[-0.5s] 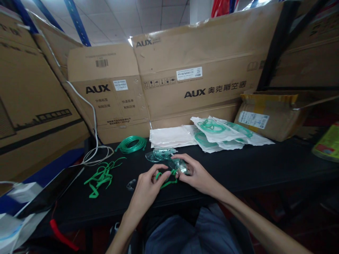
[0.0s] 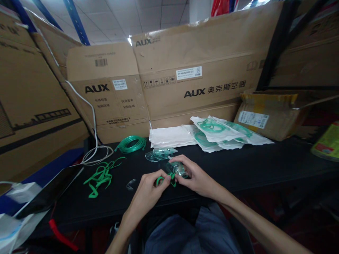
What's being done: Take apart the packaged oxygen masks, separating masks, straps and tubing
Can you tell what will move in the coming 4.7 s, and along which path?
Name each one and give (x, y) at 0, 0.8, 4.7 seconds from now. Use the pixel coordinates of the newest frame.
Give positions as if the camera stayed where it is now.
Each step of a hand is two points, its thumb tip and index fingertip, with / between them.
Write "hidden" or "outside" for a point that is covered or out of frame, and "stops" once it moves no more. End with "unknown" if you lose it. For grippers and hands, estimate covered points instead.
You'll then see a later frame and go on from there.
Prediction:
clear green oxygen mask: (177, 169) (176, 172) (178, 180)
green elastic strap: (165, 180) (162, 183) (104, 172)
left hand: (170, 177)/(170, 186) (172, 177)/(172, 187) (171, 180)/(180, 166)
right hand: (176, 176)/(169, 164) (176, 177)/(169, 167) (198, 181)/(181, 176)

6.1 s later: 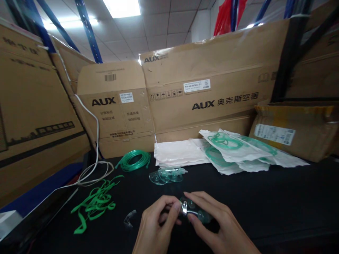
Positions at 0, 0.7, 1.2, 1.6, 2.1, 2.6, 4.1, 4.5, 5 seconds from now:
clear green oxygen mask: (195, 210) (202, 215) (201, 214) (200, 214) (201, 216) (203, 213) (199, 221) (197, 217) (196, 213)
metal nose clip: (184, 208) (188, 209) (187, 207) (188, 206) (189, 205) (191, 203) (188, 216) (182, 214) (182, 215)
left hand: (181, 204)/(183, 210) (187, 212)/(188, 209) (186, 208)/(184, 208) (181, 208)/(183, 211) (185, 211)/(189, 212) (191, 208)/(193, 212) (191, 232)/(195, 207) (183, 224)/(186, 206) (182, 223)/(187, 209)
right hand: (191, 215)/(181, 196) (193, 215)/(185, 215) (188, 209)/(185, 217) (189, 207)/(185, 217) (191, 208)/(182, 200) (191, 207)/(182, 206) (189, 205)/(195, 209) (193, 236)/(188, 210) (190, 222)/(187, 210)

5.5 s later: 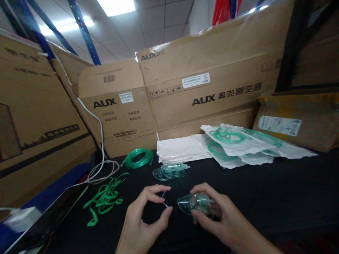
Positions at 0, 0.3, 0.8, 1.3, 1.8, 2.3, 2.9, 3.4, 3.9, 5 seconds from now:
clear green oxygen mask: (196, 205) (195, 205) (193, 200) (180, 156) (175, 166) (173, 169) (173, 168) (173, 168) (175, 168) (175, 168)
metal nose clip: (164, 200) (147, 206) (139, 210) hidden hidden hidden hidden hidden hidden hidden
white and clear packaging pouch: (233, 139) (233, 139) (233, 139) (233, 139) (233, 139) (233, 139) (233, 139) (233, 139) (224, 137) (173, 134)
coiled green tubing: hidden hidden hidden hidden hidden hidden hidden (227, 136) hidden (174, 131)
left hand: (164, 206)/(161, 205) (148, 212)/(150, 196) (141, 217)/(145, 195) (171, 166)/(174, 160) (169, 170)/(173, 166) (169, 170)/(172, 166) (169, 172)/(170, 166) (168, 170)/(170, 164) (169, 166)/(172, 166) (171, 133)/(173, 131)
right hand: (190, 211)/(188, 198) (190, 212)/(188, 199) (190, 206)/(187, 193) (183, 158)/(181, 150) (184, 168)/(180, 158) (182, 170)/(176, 163) (182, 173)/(176, 162) (185, 162)/(178, 154) (209, 140)/(215, 132) (197, 134)/(192, 134)

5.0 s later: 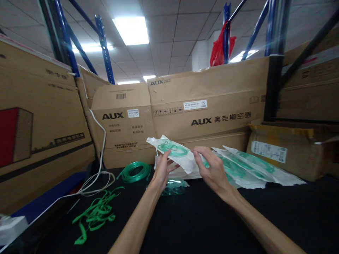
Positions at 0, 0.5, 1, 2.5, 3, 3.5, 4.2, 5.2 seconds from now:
white and clear packaging pouch: (174, 152) (170, 150) (176, 150) (181, 163) (180, 163) stops
clear green oxygen mask: hidden (160, 141) (162, 141) (225, 131) (220, 121) (194, 135) (180, 210) (184, 209)
green elastic strap: (167, 147) (164, 145) (172, 148) (211, 140) (210, 136) (192, 159) (179, 225) (178, 235)
coiled green tubing: (175, 150) (171, 148) (179, 150) (221, 140) (228, 138) (231, 159) (206, 233) (203, 234)
left hand: (172, 150)/(173, 148) (169, 154)/(168, 152) (181, 161)/(177, 154) (179, 158)/(179, 157) unknown
right hand: (195, 154)/(190, 153) (192, 157)/(190, 156) (192, 158)/(192, 158) (220, 142)/(220, 145) (230, 146)/(228, 146) (250, 158)/(244, 161) (218, 221)/(212, 225) (194, 205)/(189, 207)

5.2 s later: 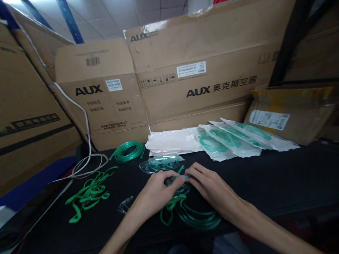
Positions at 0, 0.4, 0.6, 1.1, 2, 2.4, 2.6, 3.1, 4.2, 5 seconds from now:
clear green oxygen mask: (177, 183) (177, 183) (176, 184) (156, 182) (145, 185) stops
green elastic strap: (172, 207) (172, 209) (167, 210) (156, 213) (143, 199) stops
coiled green tubing: (197, 205) (198, 205) (198, 205) (197, 203) (194, 206) (197, 211) (197, 209) (201, 207) (140, 136) (127, 149)
left hand: (185, 176)/(186, 181) (183, 180)/(184, 185) (181, 182)/(183, 184) (166, 180)/(165, 184) (173, 181)/(175, 184) (188, 187)/(194, 185) (188, 197)/(194, 185) (183, 189)/(187, 178) (129, 128)/(129, 136) (125, 157)/(125, 155)
right hand: (188, 178)/(183, 180) (192, 180)/(187, 185) (193, 179)/(184, 184) (191, 176)/(186, 179) (195, 194)/(185, 197) (193, 194)/(186, 199) (194, 190)/(189, 191) (198, 181)/(191, 179) (220, 166)/(212, 154) (193, 186)/(185, 187)

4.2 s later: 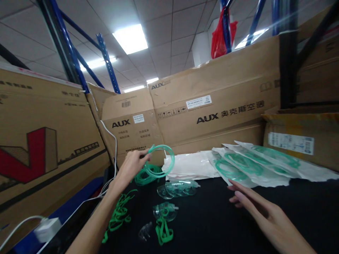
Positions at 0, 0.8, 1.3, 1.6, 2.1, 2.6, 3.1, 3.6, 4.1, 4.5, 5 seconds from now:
clear green oxygen mask: (165, 211) (165, 211) (174, 202) (192, 203) (192, 206) (199, 208) (195, 214) (195, 216) (197, 212) (201, 205) (198, 205)
green elastic strap: (163, 229) (163, 229) (173, 227) (191, 226) (192, 228) (199, 226) (197, 232) (195, 239) (196, 235) (198, 233) (199, 229)
coiled green tubing: (159, 161) (147, 172) stops
left hand: (151, 154)/(150, 160) (147, 179)/(146, 178) (167, 199)/(172, 199) (184, 198)/(191, 196) (183, 200)/(185, 197) (195, 213)/(193, 215) (189, 209)/(192, 218) (187, 214)/(187, 230) (191, 211)/(192, 222) (190, 231)/(187, 247) (195, 214)/(193, 227)
right hand: (235, 194)/(227, 181) (210, 215)/(203, 215) (189, 218)/(180, 197) (195, 211)/(190, 192) (195, 226)/(184, 194) (196, 208)/(188, 202) (195, 211)/(189, 213) (195, 210)/(192, 218) (196, 208)/(191, 214) (201, 199)/(195, 199) (197, 202)/(193, 195)

